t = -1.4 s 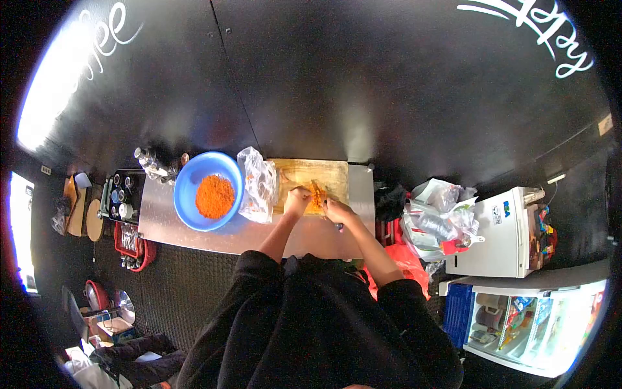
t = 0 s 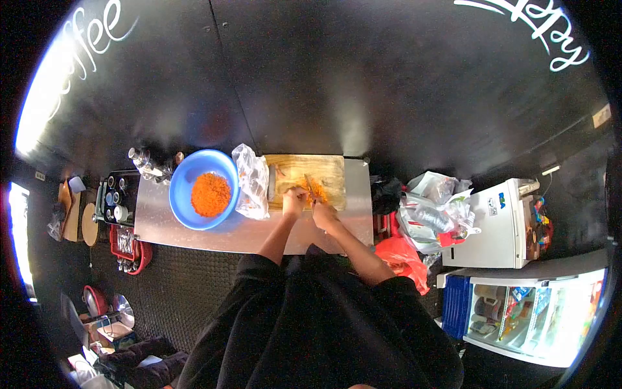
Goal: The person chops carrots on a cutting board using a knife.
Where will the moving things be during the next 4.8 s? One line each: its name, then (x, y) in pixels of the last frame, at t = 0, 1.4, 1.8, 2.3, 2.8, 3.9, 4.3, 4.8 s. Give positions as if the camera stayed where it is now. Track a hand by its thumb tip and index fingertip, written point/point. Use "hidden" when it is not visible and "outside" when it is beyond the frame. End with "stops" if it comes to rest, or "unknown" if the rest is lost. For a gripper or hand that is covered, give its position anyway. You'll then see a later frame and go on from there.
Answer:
black-handled kitchen knife: (312, 192) (307, 190) (324, 197) (328, 196) (338, 201) (319, 190) (325, 187) (322, 187)
left hand: (305, 194)/(306, 192) (302, 197)/(302, 194) (307, 191)/(304, 183) (324, 189)/(295, 172) (316, 176)/(294, 163) (309, 191)/(314, 189) (315, 189)/(315, 182) (307, 187)/(308, 183)
right hand: (310, 207)/(317, 204) (306, 200)/(314, 198) (327, 192)/(324, 206) (337, 190)/(330, 203) (346, 196)/(341, 211) (323, 185)/(321, 200) (328, 183)/(327, 198) (329, 197)/(336, 200)

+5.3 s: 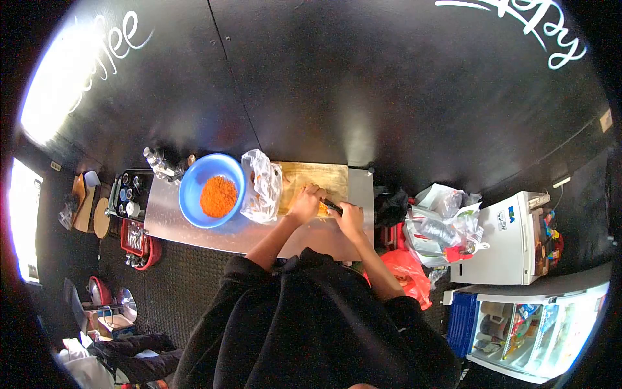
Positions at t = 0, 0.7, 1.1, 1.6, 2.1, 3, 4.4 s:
black-handled kitchen knife: (326, 202) (329, 218) (333, 213) (324, 205) (326, 191) (342, 203) (322, 200)
left hand: (315, 200)/(324, 197) (292, 209)/(295, 206) (296, 215)/(297, 211) (296, 217)/(297, 214) (297, 218)/(299, 213) (300, 204)/(300, 193) (315, 197)/(316, 194)
right hand: (331, 211)/(339, 207) (340, 223)/(344, 225) (339, 217)/(345, 220) (330, 212)/(337, 216) (335, 198)/(340, 200) (345, 205)/(350, 209) (320, 214)/(327, 216)

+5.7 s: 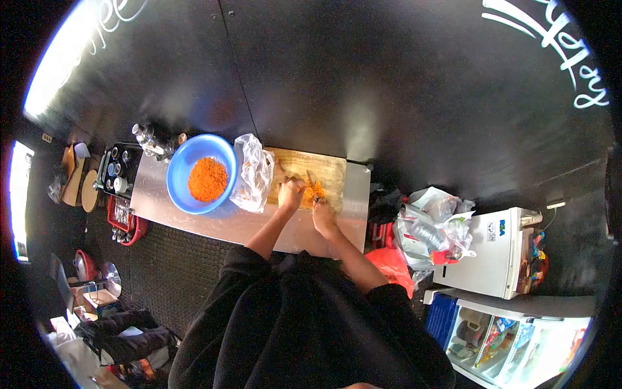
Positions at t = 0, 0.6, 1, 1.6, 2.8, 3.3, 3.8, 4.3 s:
black-handled kitchen knife: (314, 190) (309, 190) (306, 189) (330, 195) (321, 192) stops
left hand: (303, 189)/(303, 186) (303, 189)/(304, 188) (304, 191)/(303, 188) (298, 190)/(298, 187) (315, 198)/(314, 195) stops
right hand: (312, 203)/(321, 203) (310, 205)/(315, 205) (307, 204)/(313, 204) (328, 207)/(333, 210) (316, 212)/(323, 210) (319, 207)/(326, 203) (322, 205)/(328, 206) (317, 209)/(323, 208)

